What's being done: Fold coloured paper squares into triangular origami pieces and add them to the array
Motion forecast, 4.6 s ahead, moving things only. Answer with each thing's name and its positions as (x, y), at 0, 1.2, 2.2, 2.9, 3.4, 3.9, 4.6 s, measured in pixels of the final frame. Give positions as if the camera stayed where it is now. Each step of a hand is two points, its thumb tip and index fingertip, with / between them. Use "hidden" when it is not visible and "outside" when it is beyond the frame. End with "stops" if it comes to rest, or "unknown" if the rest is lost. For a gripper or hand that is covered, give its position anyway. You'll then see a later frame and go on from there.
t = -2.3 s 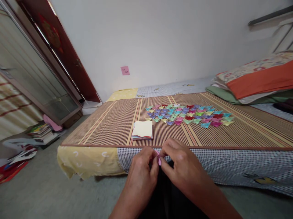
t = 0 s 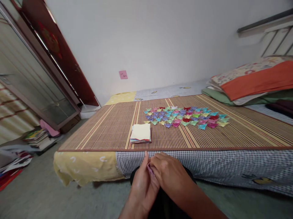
pink origami piece: (150, 168) (155, 168) (155, 170) (158, 177) (160, 164) (158, 163) (157, 163)
left hand: (149, 152)/(154, 159) (152, 149)/(158, 155) (155, 156)/(158, 153) (155, 155)/(168, 171) (159, 159)/(166, 163) (163, 162)/(163, 162) (160, 159)/(156, 162)
right hand: (153, 165)/(153, 172) (156, 162)/(156, 171) (157, 163)/(152, 164) (159, 166)/(157, 170) (164, 154)/(166, 163) (165, 156)/(164, 160) (161, 158)/(159, 163)

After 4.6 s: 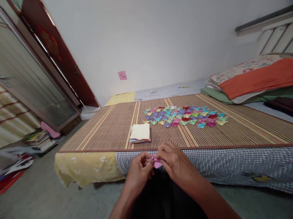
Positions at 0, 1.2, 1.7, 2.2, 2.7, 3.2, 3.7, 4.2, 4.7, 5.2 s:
pink origami piece: (156, 162) (153, 162) (155, 163) (157, 165) (155, 163) (154, 164) (154, 164) (153, 164) (156, 165) (154, 169)
left hand: (158, 158)/(155, 161) (157, 157)/(160, 161) (159, 159)/(162, 159) (160, 158)/(163, 159) (163, 168)/(163, 160) (159, 165)/(159, 158) (161, 166)/(159, 163) (156, 156)/(157, 164) (155, 155)/(157, 160) (154, 161)/(152, 162)
right hand: (160, 157)/(158, 163) (155, 160)/(153, 164) (157, 161)/(157, 165) (159, 161)/(161, 166) (158, 160)/(161, 168) (160, 165)/(156, 168) (157, 163)/(159, 170) (155, 161)/(155, 165) (158, 159)/(158, 164) (153, 163)/(157, 170)

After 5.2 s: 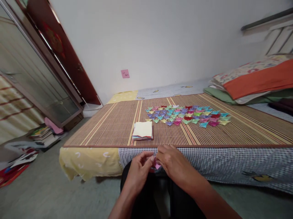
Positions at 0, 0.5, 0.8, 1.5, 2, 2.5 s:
pink origami piece: (157, 164) (151, 165) (152, 162) (151, 169) (150, 163) (153, 160)
left hand: (157, 156)/(155, 157) (150, 154)/(149, 159) (149, 156)/(147, 155) (158, 170)/(156, 166) (152, 160)/(154, 164) (156, 159)/(158, 159)
right hand: (156, 158)/(159, 165) (151, 161)/(152, 164) (155, 157)/(157, 164) (153, 165)/(150, 164) (161, 151)/(161, 154) (161, 156)/(162, 160)

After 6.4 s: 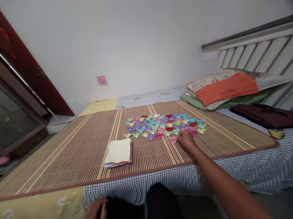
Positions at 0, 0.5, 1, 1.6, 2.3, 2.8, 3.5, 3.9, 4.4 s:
pale yellow paper square: (119, 151) (119, 151) (119, 151) (119, 151) (119, 152) (121, 152) (117, 154) (117, 154) (130, 144)
right hand: (175, 135)/(176, 132) (178, 133)/(179, 130) (155, 146)/(156, 148) (116, 161)/(117, 155) (119, 154)/(119, 148) (128, 143)/(129, 138) (124, 163)/(123, 154) (121, 159)/(123, 158) (144, 145)/(142, 145)

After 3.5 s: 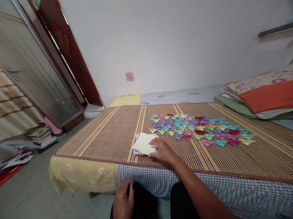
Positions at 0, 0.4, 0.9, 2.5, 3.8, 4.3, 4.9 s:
pale yellow paper square: (145, 144) (145, 143) (160, 136) (187, 191) (174, 190) (179, 206) (176, 207)
left hand: (131, 184)/(135, 183) (131, 184)/(134, 183) (135, 183)/(137, 182) (169, 183)/(165, 189) (176, 194)/(170, 188) (171, 186)/(171, 190) (167, 187)/(164, 179)
right hand: (150, 153)/(149, 145) (147, 149)/(148, 148) (173, 141)/(170, 140) (205, 187)/(208, 198) (189, 185)/(187, 178) (187, 192)/(191, 210) (183, 196)/(186, 200)

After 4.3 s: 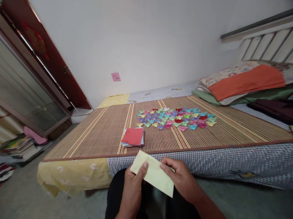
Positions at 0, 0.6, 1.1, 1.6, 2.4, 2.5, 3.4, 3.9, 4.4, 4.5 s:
pale yellow paper square: (153, 173) (151, 173) (152, 176) (152, 175) (151, 174) (152, 175) (149, 173) (144, 160) (148, 166) (148, 167)
left hand: (148, 162)/(150, 166) (145, 162)/(145, 159) (145, 167)/(142, 162) (149, 166)/(142, 166) (149, 164)/(142, 167) (147, 163)/(140, 169) (150, 160)/(142, 171) (140, 154)/(143, 157) (143, 158)/(145, 165) (144, 159)/(146, 166)
right hand: (160, 163)/(163, 175) (157, 166)/(159, 168) (160, 167)/(161, 173) (159, 166)/(160, 172) (151, 162)/(158, 174) (151, 162)/(158, 173) (152, 151)/(152, 149) (140, 174)/(138, 166) (148, 163)/(154, 174) (150, 158)/(158, 170)

